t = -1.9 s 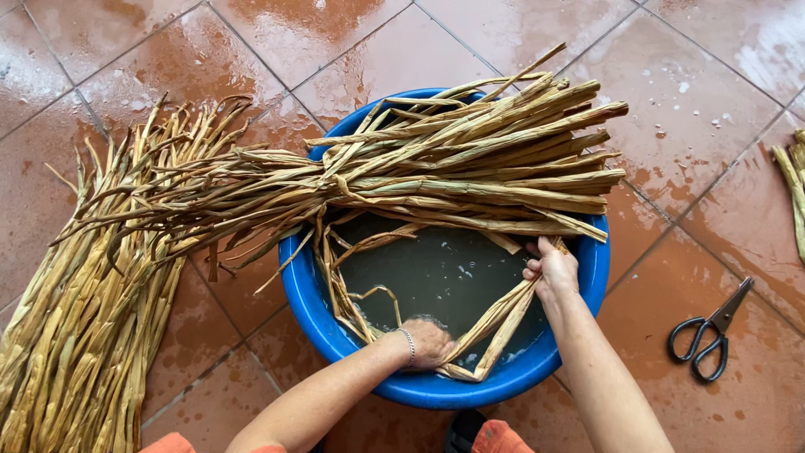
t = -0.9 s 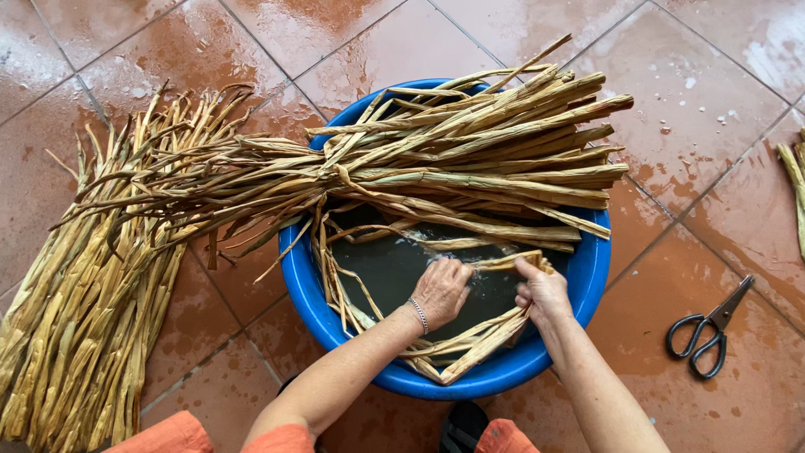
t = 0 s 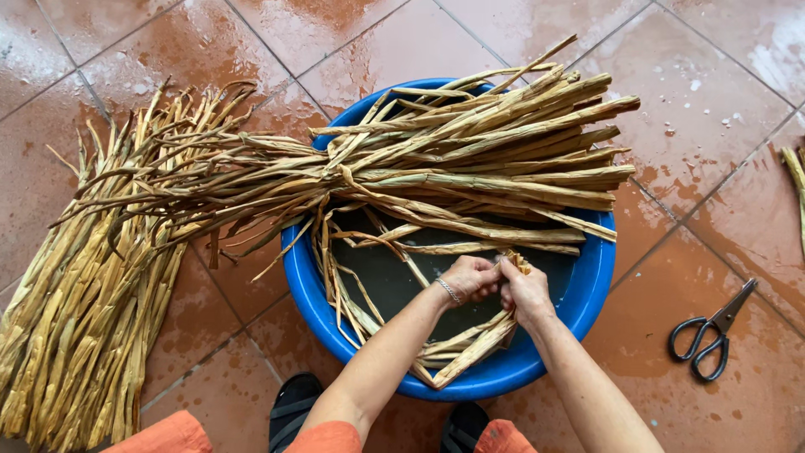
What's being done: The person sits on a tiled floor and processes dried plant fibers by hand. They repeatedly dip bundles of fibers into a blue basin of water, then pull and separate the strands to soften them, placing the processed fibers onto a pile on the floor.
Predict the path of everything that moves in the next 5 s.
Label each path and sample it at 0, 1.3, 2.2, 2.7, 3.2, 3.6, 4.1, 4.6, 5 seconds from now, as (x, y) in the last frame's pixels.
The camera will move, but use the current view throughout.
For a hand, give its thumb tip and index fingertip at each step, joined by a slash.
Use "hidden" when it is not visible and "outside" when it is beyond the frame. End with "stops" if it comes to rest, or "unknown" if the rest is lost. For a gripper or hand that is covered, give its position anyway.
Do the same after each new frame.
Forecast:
small bunch of dried fiber stalks: (475, 342) (579, 311) (576, 293) (495, 319) (467, 330) (479, 328) (553, 289) (590, 288) (605, 292)
left hand: (502, 270)/(498, 281) (417, 264)/(413, 262) (386, 254)/(384, 244) (425, 256)/(427, 249) (488, 259)/(487, 260) (513, 262)/(508, 274) (483, 298)/(476, 299) (411, 289)/(409, 286) (560, 340)/(573, 224)
right hand: (502, 261)/(501, 269) (760, 314)/(750, 320) unknown

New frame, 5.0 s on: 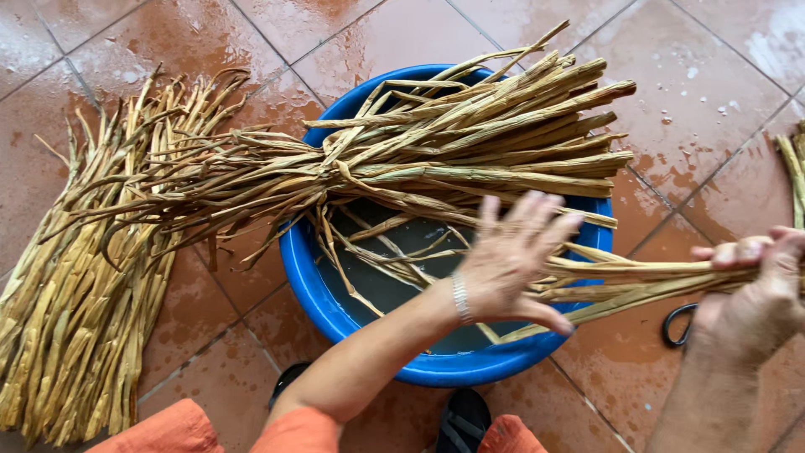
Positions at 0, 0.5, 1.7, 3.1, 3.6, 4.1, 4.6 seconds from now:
small bunch of dried fiber stalks: (604, 287) (597, 300) (459, 319) (538, 269) (533, 262) (528, 284) (519, 257)
left hand: (557, 336)/(572, 219) (567, 313)/(567, 292) (406, 277)/(404, 271) (459, 292)/(456, 281) (506, 283)/(502, 277) (477, 296)/(470, 288) (386, 261)/(382, 260)
right hand: (793, 243)/(761, 251) (793, 279)/(769, 286) (503, 294)/(485, 280) (731, 220)/(737, 218) (518, 266)/(494, 233) (563, 270)/(593, 285) (551, 262)/(561, 260)

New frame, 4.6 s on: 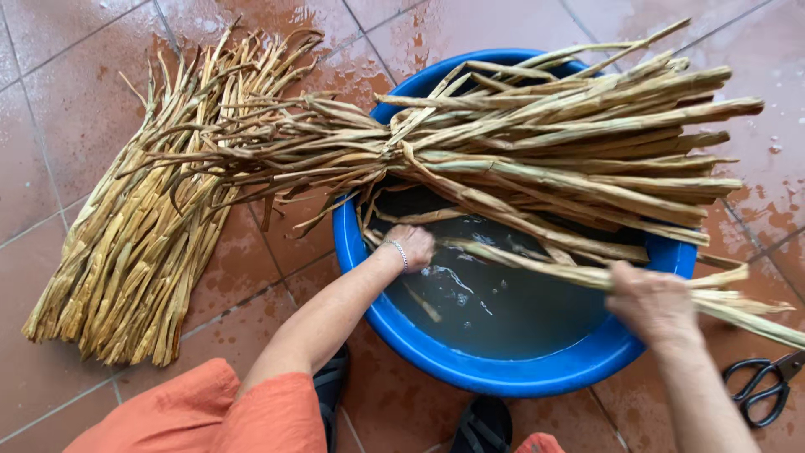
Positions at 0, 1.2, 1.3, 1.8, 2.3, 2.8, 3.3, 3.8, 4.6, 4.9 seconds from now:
small bunch of dried fiber stalks: (572, 273) (546, 287) (554, 289) (566, 297) (492, 267) (485, 282) (498, 286) (496, 285) (498, 293) (495, 295)
left hand: (425, 253)/(420, 251) (412, 250)/(415, 238) (424, 258)/(431, 235) (484, 295)/(484, 285) (382, 245)/(384, 239) (487, 308)/(508, 258) (484, 292)/(484, 267) (474, 267)/(489, 254) (492, 277)/(489, 250) (484, 254)/(489, 244)
right hand: (610, 285)/(622, 284) (556, 302)/(578, 292) (555, 303)/(577, 292) (530, 292)/(528, 290) (546, 289)/(543, 279) (531, 296)/(535, 289) (519, 308)/(526, 257) (533, 289)/(534, 264) (539, 273)/(538, 265) (529, 282)/(526, 278)

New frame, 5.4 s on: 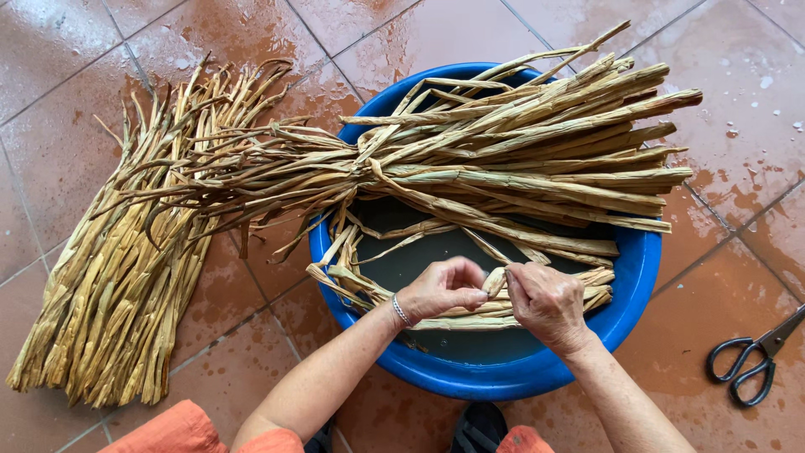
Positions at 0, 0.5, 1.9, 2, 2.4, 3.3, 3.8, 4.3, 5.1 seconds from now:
small bunch of dried fiber stalks: (478, 305) (482, 307) (479, 284) (479, 285) (481, 289) (487, 285) (478, 284) (484, 287) (485, 286)
left hand: (482, 295)/(484, 281) (494, 290)/(496, 268) (463, 295)/(465, 277) (464, 288)/(466, 270) (473, 289)/(471, 294) (462, 311)/(465, 299) (461, 293)/(471, 276) (475, 305)/(474, 300) (483, 320)/(489, 299)
right hand: (507, 273)/(508, 273) (503, 272)/(504, 275) (513, 299)/(507, 283) (514, 295)/(507, 283) (510, 289)/(510, 285) (523, 314)/(518, 301) (508, 309)/(502, 299) (509, 294)/(507, 288) (507, 306)/(502, 300)

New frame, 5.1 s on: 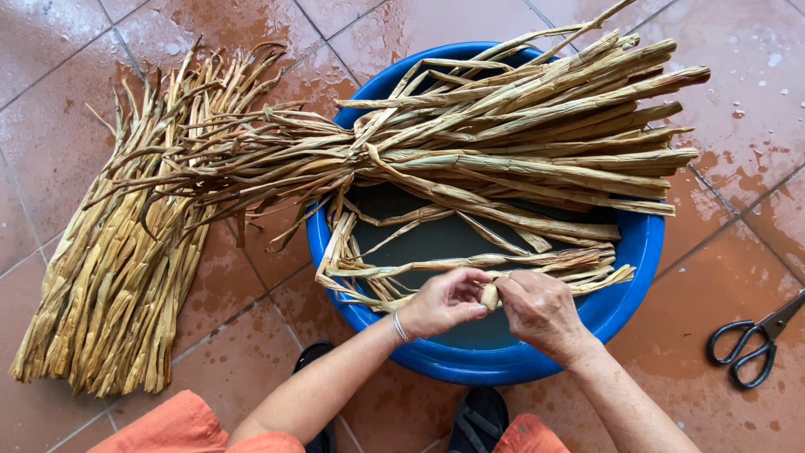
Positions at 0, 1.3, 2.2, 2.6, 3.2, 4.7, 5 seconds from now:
small bunch of dried fiber stalks: (484, 274) (487, 274) (497, 294) (493, 307) (488, 320) (553, 286) (551, 287)
left hand: (483, 309)/(489, 287) (470, 323)/(466, 266) (475, 321)/(470, 270) (497, 277)/(497, 276) (567, 322)/(559, 288) (518, 293)/(519, 282) (486, 297)/(485, 285)
right hand: (507, 294)/(502, 288) (536, 305)/(528, 255) (562, 280)/(557, 279) (581, 284)/(553, 243) (586, 301)/(615, 224) (795, 263)/(765, 287) (714, 238)/(700, 251)

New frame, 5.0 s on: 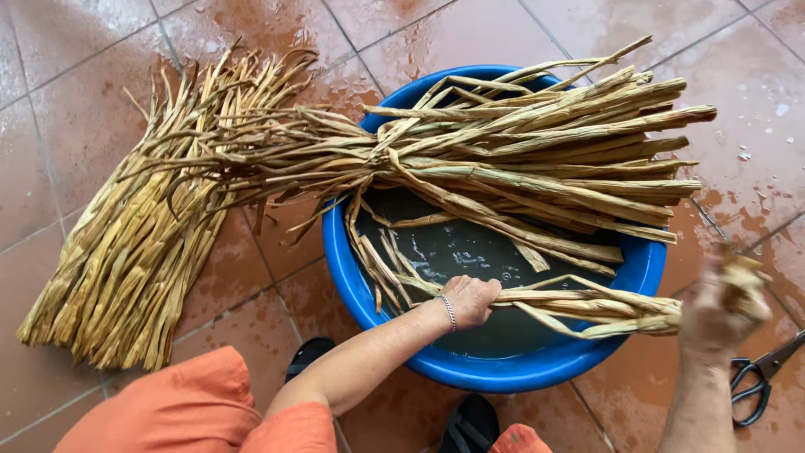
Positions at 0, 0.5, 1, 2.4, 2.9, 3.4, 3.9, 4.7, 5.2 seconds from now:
small bunch of dried fiber stalks: (553, 302) (512, 300) (551, 261) (606, 174) (297, 128) (90, 75) (72, 186) (169, 198) (46, 214)
left hand: (490, 307)/(490, 296) (514, 305)/(512, 289) (458, 275)/(455, 268) (524, 189)/(528, 181) (198, 143)/(210, 141) (136, 118)/(51, 71) (105, 199)/(93, 193) (116, 269)/(146, 279) (86, 213)/(115, 219)
right hand: (710, 267)/(697, 279) (513, 316)/(512, 282) (635, 270)/(641, 251) (641, 194)/(652, 148) (416, 119)/(427, 63) (172, 137)/(145, 107) (104, 230)/(73, 170) (252, 198)/(253, 188) (383, 250)/(391, 244)

